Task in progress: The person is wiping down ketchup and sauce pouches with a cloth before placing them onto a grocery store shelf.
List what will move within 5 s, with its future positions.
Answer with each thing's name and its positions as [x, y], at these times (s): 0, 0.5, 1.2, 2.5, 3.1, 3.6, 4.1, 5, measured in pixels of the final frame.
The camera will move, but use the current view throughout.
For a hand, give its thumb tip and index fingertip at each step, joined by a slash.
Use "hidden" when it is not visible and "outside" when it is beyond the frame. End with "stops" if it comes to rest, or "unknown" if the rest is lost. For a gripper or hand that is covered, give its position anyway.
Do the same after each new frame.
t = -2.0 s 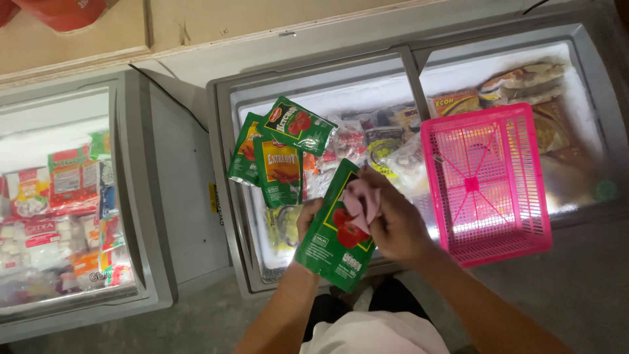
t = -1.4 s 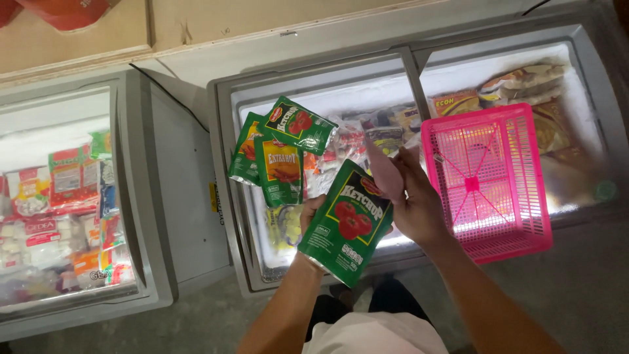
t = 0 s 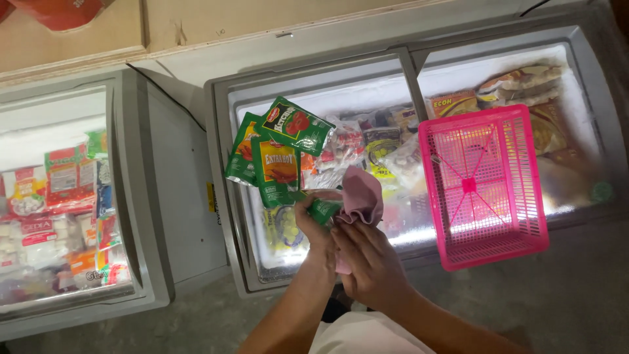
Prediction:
green ketchup pouch: [326, 208] [330, 193] [327, 180] [309, 175] [311, 180] [316, 180] [312, 174] [315, 185]
pink cloth: [360, 200] [383, 203] [365, 215] [383, 221] [363, 227] hidden hidden [380, 208]
left hand: [309, 197]/[324, 193] [311, 197]/[323, 177] [310, 188]/[333, 155] [292, 189]/[313, 137] [299, 197]/[314, 148] [311, 200]/[331, 155] [313, 199]/[337, 170] [319, 213]/[337, 185]
right hand: [339, 263]/[335, 232] [348, 257]/[350, 229] [347, 248]/[339, 234] [391, 222]/[391, 212] [355, 228]/[350, 203] [366, 213]/[360, 194] [358, 217]/[350, 188] [369, 213]/[370, 202]

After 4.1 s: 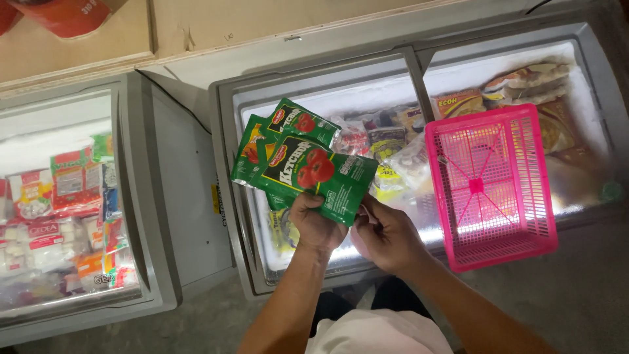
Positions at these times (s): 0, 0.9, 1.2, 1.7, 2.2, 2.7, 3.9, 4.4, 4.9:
green ketchup pouch: [314, 175] [318, 186] [328, 192] [339, 202] [346, 201] [364, 215] [518, 58] [557, 25] outside
pink cloth: hidden [382, 208] [388, 233] [397, 248] [401, 246] [408, 215] [586, 73] [627, 36] [543, 79]
left hand: [316, 200]/[339, 171] [321, 214]/[340, 186] [320, 200]/[338, 180] [324, 191]/[339, 181] [322, 188]/[342, 180] [336, 189]/[354, 190] [458, 32]/[462, 15] outside outside
right hand: [361, 218]/[353, 189] [372, 214]/[372, 203] [384, 206]/[382, 185] [379, 204]/[376, 211] [379, 213]/[388, 224] [411, 169]/[386, 175] outside/[585, 10] outside [562, 19]/outside

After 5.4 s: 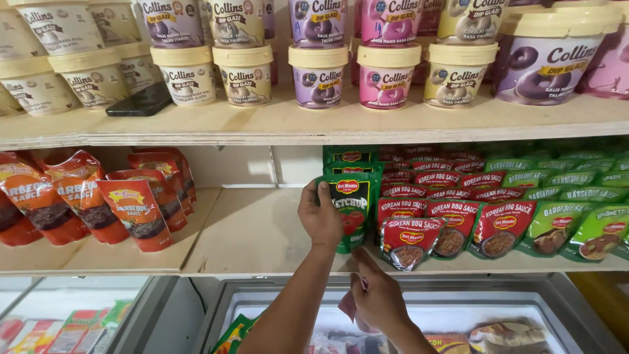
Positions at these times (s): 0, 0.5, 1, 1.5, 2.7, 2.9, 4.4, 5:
pink cloth: [351, 304] [355, 309] [358, 304] [399, 314] [403, 303] [408, 301] stops
red Korean BBQ sauce pouch: [410, 243] [410, 243] [410, 243] [410, 243] [410, 243] [410, 243] [409, 230] [410, 235]
left hand: [323, 183]/[325, 179] [355, 232]/[328, 203] [356, 228]/[332, 204] [357, 245]/[318, 202] [357, 250]/[313, 215] [363, 253]/[342, 233] [390, 259]/[391, 236] [392, 263]/[393, 242]
right hand: [352, 277]/[355, 246] [360, 280]/[360, 252] [364, 282]/[366, 255] [399, 274]/[414, 268] [398, 268]/[415, 269] [404, 265]/[425, 256] [403, 263]/[424, 248] [405, 262]/[426, 253]

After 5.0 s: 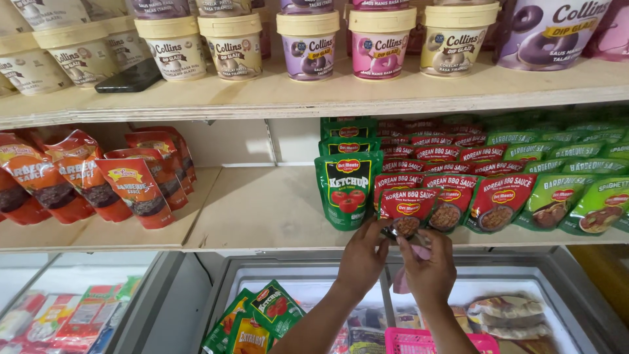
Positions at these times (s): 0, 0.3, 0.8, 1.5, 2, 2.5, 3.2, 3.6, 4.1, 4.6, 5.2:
green ketchup pouch: [277, 308] [277, 308] [277, 308] [277, 308] [277, 308] [273, 289] [293, 339] [288, 340] [286, 335] stops
pink cloth: [405, 275] [406, 283] [360, 346] outside outside outside outside hidden hidden hidden hidden
left hand: [386, 241]/[387, 220] [385, 252]/[379, 236] outside outside [300, 322]/[302, 326] [296, 319]/[291, 321] outside outside outside outside outside
right hand: [400, 240]/[421, 231] [401, 248]/[424, 237] [344, 343]/[346, 336] outside outside outside outside outside outside outside outside

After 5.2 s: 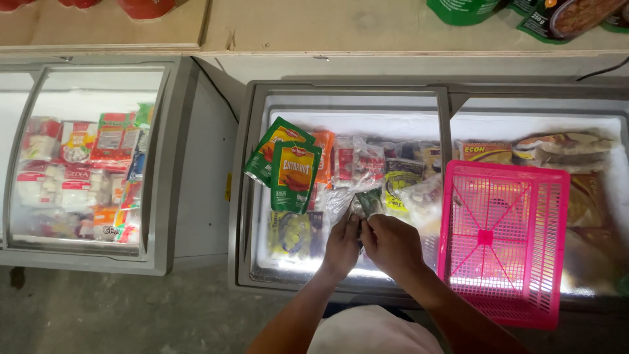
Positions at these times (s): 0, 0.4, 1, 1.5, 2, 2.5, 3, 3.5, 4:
green ketchup pouch: [368, 205] [394, 211] [369, 208] [372, 194] [376, 197] [373, 193] [374, 190] [380, 191] [382, 203]
pink cloth: hidden [351, 198] [418, 188] [426, 180] [425, 170] [416, 177] [418, 182] [420, 185] [419, 189]
left hand: [355, 216]/[362, 206] [346, 217]/[358, 207] [337, 218]/[348, 215] [330, 208]/[332, 203] [327, 206]/[328, 213] [332, 209]/[336, 207] [336, 205]/[336, 204] [346, 198]/[343, 200] [349, 197]/[345, 200]
right hand: [364, 223]/[375, 232] [352, 226]/[348, 200] [417, 189]/[419, 186] [425, 177]/[419, 168] [426, 170]/[419, 159] [409, 169]/[402, 153] [413, 173]/[406, 159] [415, 177]/[401, 169] [429, 192]/[409, 179]

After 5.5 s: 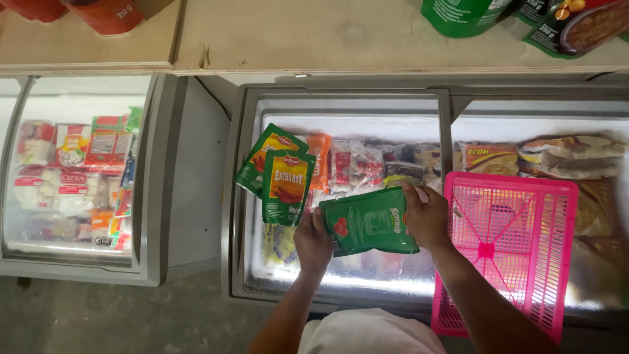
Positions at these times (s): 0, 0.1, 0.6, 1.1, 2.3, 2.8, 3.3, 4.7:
green ketchup pouch: [368, 222] [370, 224] [368, 222] [360, 204] [344, 185] [376, 225] [375, 225] [354, 221]
pink cloth: [423, 195] [427, 199] [424, 193] [442, 252] [392, 239] [434, 240] [424, 213] [375, 192]
left hand: [317, 209]/[324, 218] [320, 205]/[326, 219] [322, 209]/[334, 219] [306, 196]/[324, 201] [285, 190]/[301, 184] [325, 206]/[337, 220] [336, 212]/[343, 232] [323, 216]/[342, 218]
right hand: [405, 185]/[402, 195] [408, 187]/[406, 201] [406, 184]/[402, 195] [406, 212]/[404, 218] [372, 202]/[372, 215] [417, 194]/[411, 205] [422, 193]/[431, 173] [371, 185]/[376, 181]

